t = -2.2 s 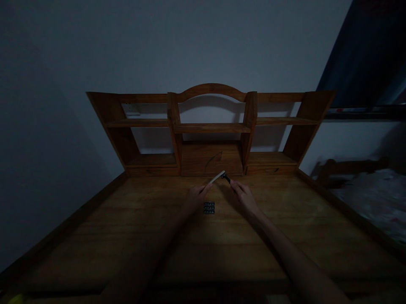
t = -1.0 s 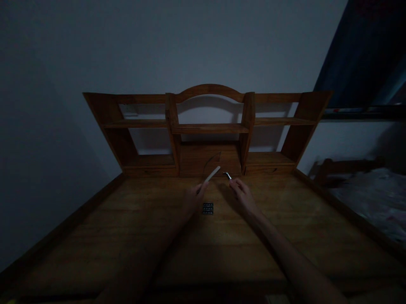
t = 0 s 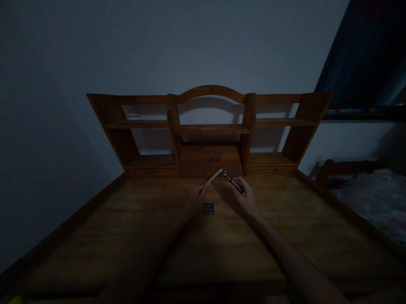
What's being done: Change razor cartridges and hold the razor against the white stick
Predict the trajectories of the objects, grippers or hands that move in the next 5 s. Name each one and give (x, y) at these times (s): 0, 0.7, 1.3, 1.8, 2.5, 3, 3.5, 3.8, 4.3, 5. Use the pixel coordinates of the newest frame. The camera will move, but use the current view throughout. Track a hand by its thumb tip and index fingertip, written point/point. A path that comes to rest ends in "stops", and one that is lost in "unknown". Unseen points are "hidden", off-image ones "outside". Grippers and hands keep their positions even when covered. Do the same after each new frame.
white toothbrush-like stick: (211, 180) (210, 179) (212, 179) (208, 177) (214, 181) (204, 177) (204, 186) (205, 192) (205, 194) (208, 194)
black and silver razor handle: (234, 183) (233, 183) (233, 183) (235, 181) (235, 188) (237, 187) (243, 185) (247, 184) (246, 185) (245, 187)
left hand: (209, 185)/(210, 193) (208, 185)/(209, 192) (208, 185)/(210, 191) (206, 184)/(207, 190) (210, 187)/(207, 191) (202, 184)/(201, 187) unknown
right hand: (230, 184)/(230, 185) (230, 185)/(230, 185) (230, 185)/(230, 185) (233, 182)/(231, 185) (234, 180)/(232, 190) (236, 180)/(235, 189) (241, 179)/(242, 187) (245, 178)/(247, 186) (244, 179)/(245, 187) (243, 179)/(243, 187)

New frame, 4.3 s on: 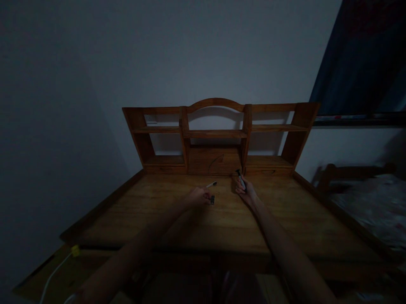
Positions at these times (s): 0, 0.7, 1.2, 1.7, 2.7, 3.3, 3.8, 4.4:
white toothbrush-like stick: (207, 187) (209, 187) (208, 175) hidden hidden hidden hidden hidden
black and silver razor handle: (242, 181) (241, 183) (236, 183) (233, 184) (229, 185) stops
small dark razor cartridge: (211, 203) (211, 203) (218, 181) stops
left hand: (210, 202)/(211, 200) (210, 204)/(211, 202) (217, 184)/(215, 181) (218, 181)/(216, 180) (220, 182)/(220, 182) stops
right hand: (241, 176)/(241, 182) (240, 176)/(239, 182) (233, 178)/(233, 184) unknown

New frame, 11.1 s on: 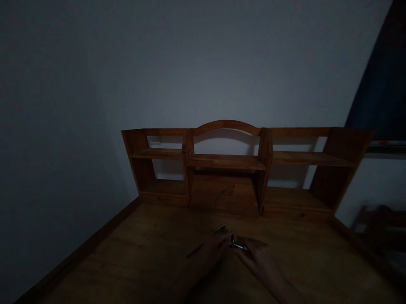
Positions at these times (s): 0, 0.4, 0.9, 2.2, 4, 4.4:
left hand: (229, 242)/(236, 236) (229, 240)/(234, 237) (230, 244)/(235, 237) (228, 242)/(233, 227) (207, 255)/(208, 246) (204, 265)/(210, 245)

